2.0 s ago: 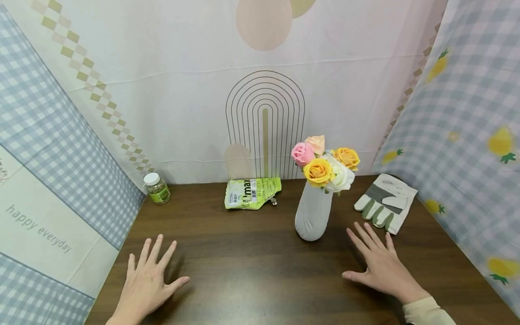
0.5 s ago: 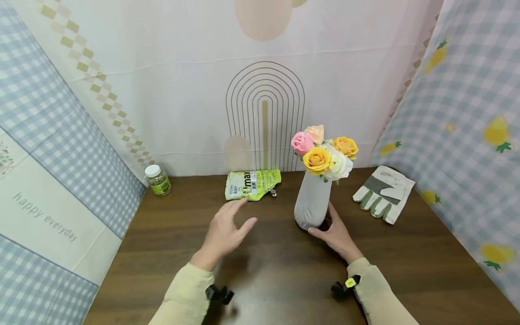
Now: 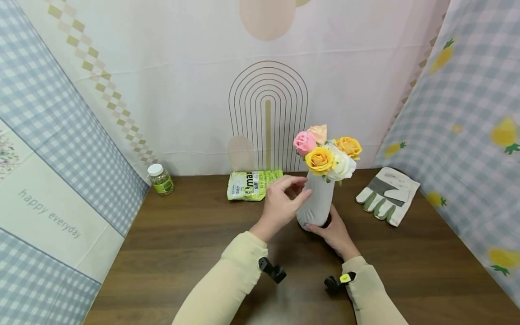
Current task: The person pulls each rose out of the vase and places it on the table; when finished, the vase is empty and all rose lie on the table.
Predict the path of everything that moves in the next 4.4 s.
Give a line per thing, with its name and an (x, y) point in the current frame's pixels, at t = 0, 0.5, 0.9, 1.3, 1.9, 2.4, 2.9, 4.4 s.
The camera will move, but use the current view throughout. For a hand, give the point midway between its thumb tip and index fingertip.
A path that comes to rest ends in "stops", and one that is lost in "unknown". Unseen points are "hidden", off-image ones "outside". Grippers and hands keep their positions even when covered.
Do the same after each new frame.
yellow rose: (319, 160) (319, 162) (327, 161) (334, 158) (335, 158) (336, 158) (339, 155) (274, 143)
left hand: (311, 186) (324, 175) (329, 173) (335, 169) (335, 167) (335, 166) (339, 162) (298, 149)
right hand: (316, 211) (317, 211) (320, 211) (326, 211) stops

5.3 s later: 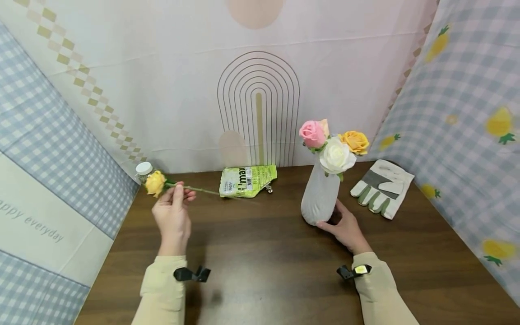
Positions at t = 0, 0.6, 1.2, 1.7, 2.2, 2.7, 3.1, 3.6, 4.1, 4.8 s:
yellow rose: (156, 183) (144, 184) (159, 187) (166, 201) (171, 208) stops
left hand: (184, 183) (159, 200) (165, 208) (163, 221) (166, 226) stops

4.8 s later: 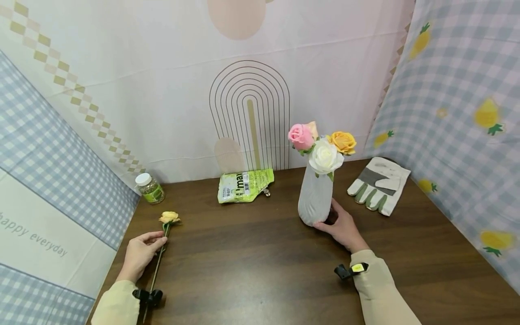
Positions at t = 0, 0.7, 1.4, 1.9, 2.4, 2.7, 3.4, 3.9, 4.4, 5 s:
white rose: (325, 157) (325, 157) (325, 157) (325, 157) (331, 155) (334, 154) (337, 151) (340, 150) (337, 152) (308, 142)
left hand: (167, 235) (177, 214) (277, 197) (315, 171) (328, 171) (326, 168) (332, 162) (334, 164) (331, 166) (317, 160)

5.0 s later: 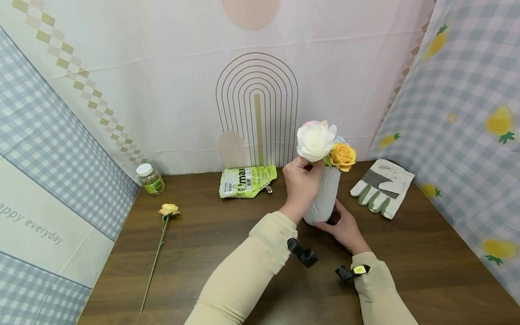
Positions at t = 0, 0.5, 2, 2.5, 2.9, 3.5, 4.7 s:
white rose: (316, 141) (279, 140) (276, 140) (261, 136) (258, 136) (258, 131) (179, 177)
left hand: (325, 160) (306, 145) (304, 146) (291, 139) (287, 140) (288, 140) (204, 172)

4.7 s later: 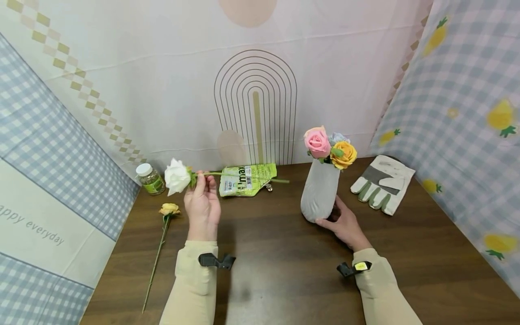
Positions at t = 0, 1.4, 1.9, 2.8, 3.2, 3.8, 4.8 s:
white rose: (178, 176) (187, 177) (195, 192) (192, 206) (189, 206) stops
left hand: (203, 171) (189, 194) (190, 209) (188, 221) (184, 221) (184, 223) (228, 187)

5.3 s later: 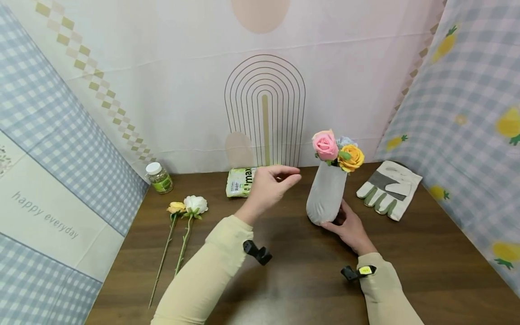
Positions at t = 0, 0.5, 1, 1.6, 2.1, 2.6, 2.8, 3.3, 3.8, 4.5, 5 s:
pink rose: (325, 144) (325, 144) (326, 145) (327, 144) (319, 133) (301, 121) (301, 120) (287, 103) (223, 104) (181, 133) (221, 162)
left hand: (301, 175) (322, 160) (328, 159) (332, 158) (328, 150) (314, 139) (314, 136) (304, 122) (249, 114) (207, 143) (229, 177)

